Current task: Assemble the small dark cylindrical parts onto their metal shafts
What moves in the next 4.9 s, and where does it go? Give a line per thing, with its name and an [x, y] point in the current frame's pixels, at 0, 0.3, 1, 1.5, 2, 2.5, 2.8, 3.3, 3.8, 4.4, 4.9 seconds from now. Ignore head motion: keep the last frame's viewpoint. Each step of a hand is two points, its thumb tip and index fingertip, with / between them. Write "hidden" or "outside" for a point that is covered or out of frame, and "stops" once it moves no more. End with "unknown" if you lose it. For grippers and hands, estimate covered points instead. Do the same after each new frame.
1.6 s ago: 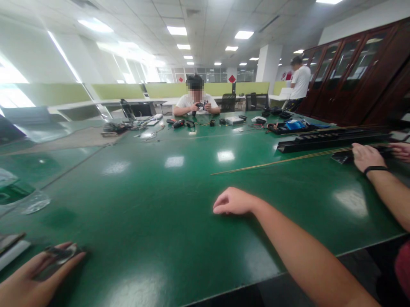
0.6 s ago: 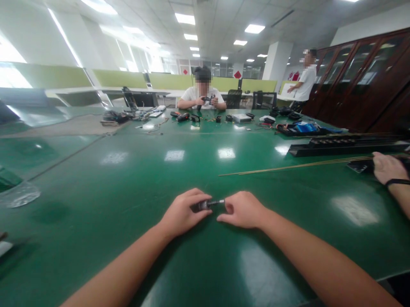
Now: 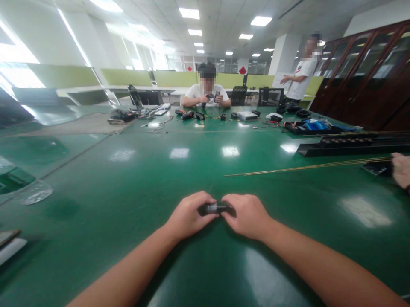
right hand: [225, 214]/[223, 205] [223, 213]/[220, 206] [226, 216]/[223, 213] [226, 216]/[225, 213] [226, 219]/[226, 215] [227, 216]/[228, 213] [227, 214]/[229, 213] [229, 212]/[229, 211] stops

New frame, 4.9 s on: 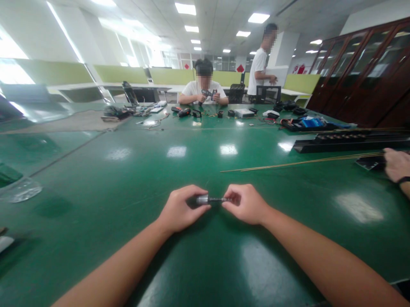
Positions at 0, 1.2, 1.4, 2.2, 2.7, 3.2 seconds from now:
dark cylindrical part with metal shaft: [202, 200] [202, 198] [199, 195] [159, 194] [105, 230] outside
small dark metal ring: [227, 200] [228, 197] [228, 198] [221, 204] [230, 200] hidden
left hand: [209, 206]/[208, 196] [208, 203]/[206, 194] [206, 198]/[202, 191] [166, 200]/[161, 190] unknown
right hand: [225, 205]/[225, 203] [225, 203]/[227, 201] [225, 203]/[227, 201] [219, 210]/[221, 207] [227, 205]/[228, 202] [226, 216]/[229, 215]

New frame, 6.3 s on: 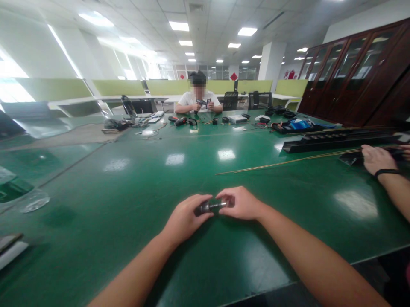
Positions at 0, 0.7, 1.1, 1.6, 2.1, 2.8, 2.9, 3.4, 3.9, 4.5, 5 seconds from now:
right hand: [221, 213]/[216, 201] [217, 214]/[213, 205] [218, 213]/[213, 208] [219, 213]/[214, 209] [219, 213]/[215, 209] [219, 213]/[217, 210] [219, 213]/[217, 210] [219, 212]/[218, 209] [220, 211]/[218, 207] stops

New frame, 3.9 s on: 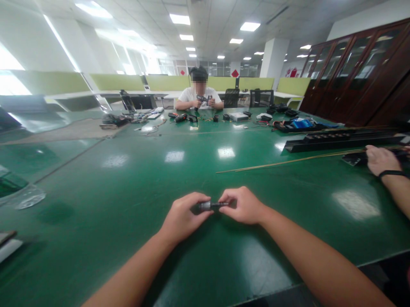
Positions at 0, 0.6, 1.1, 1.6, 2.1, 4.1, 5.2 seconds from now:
dark cylindrical part with metal shaft: [206, 206] [204, 205] [202, 203] [201, 203] [201, 203] hidden [13, 302]
right hand: [222, 211]/[220, 207] [221, 209]/[221, 206] [221, 208]/[221, 205] [222, 207]/[222, 204] [223, 206]/[223, 204] [234, 223]/[235, 219] [230, 220]/[230, 218]

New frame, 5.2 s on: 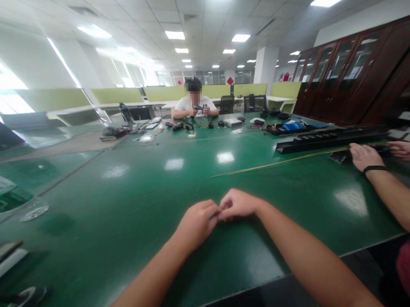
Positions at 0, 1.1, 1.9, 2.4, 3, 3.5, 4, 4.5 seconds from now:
dark cylindrical part with metal shaft: [27, 296] hidden hidden [201, 207] stops
right hand: [220, 221]/[222, 219] [219, 220]/[216, 215] [219, 221]/[216, 215] [216, 217]/[215, 209] [214, 218]/[210, 207] [214, 215]/[210, 210] stops

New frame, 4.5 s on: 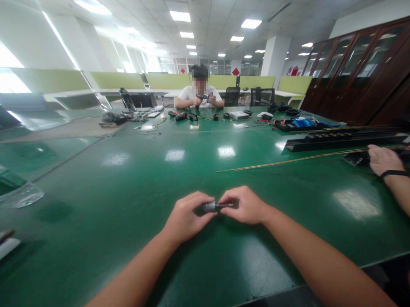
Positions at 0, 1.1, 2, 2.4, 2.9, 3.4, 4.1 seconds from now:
dark cylindrical part with metal shaft: [209, 207] [208, 206] [207, 204] [206, 204] [206, 203] stops
left hand: [214, 212]/[215, 203] [213, 211]/[214, 202] [212, 209]/[212, 200] [211, 209]/[211, 200] [210, 208]/[210, 199] stops
right hand: [223, 211]/[220, 208] [222, 212]/[223, 208] [223, 209]/[224, 206] [223, 208]/[224, 205] [224, 207]/[225, 204] stops

